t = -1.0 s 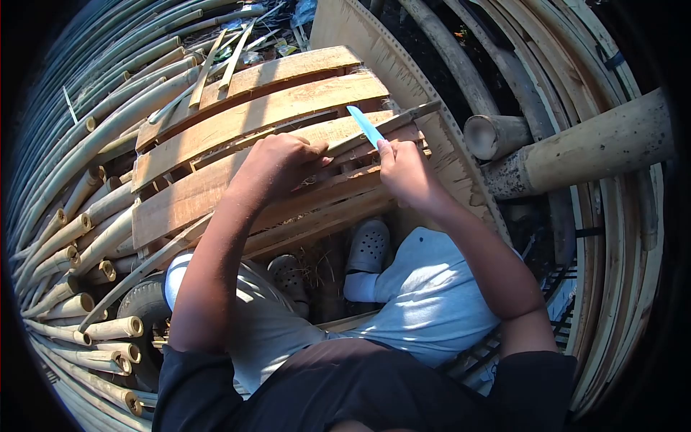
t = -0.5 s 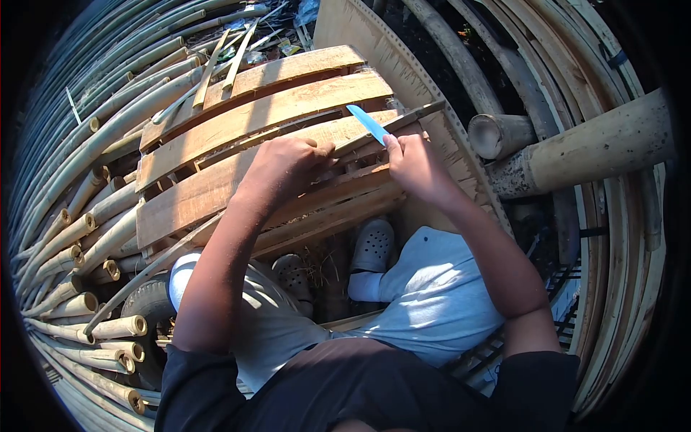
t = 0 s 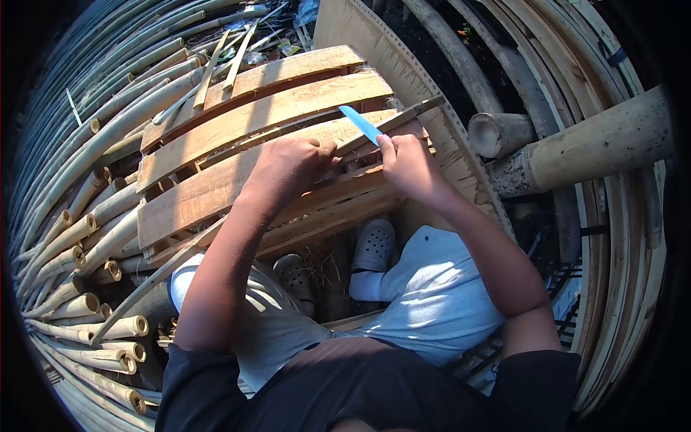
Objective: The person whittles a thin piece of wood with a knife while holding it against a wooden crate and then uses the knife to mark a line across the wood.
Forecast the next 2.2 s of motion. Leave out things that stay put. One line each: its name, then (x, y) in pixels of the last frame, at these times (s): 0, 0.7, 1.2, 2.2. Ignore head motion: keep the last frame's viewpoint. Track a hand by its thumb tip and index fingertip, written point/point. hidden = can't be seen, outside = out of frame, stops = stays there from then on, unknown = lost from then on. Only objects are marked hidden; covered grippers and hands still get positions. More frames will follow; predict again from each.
knife with shiny blade: (366, 127) (354, 138) (386, 120) (399, 113)
left hand: (333, 161)/(323, 155) (334, 161)/(325, 154) (327, 162)/(325, 153) (318, 163)/(331, 150)
right hand: (380, 136)/(386, 156) (366, 146)/(374, 160) (393, 125)/(401, 138) (400, 117)/(405, 146)

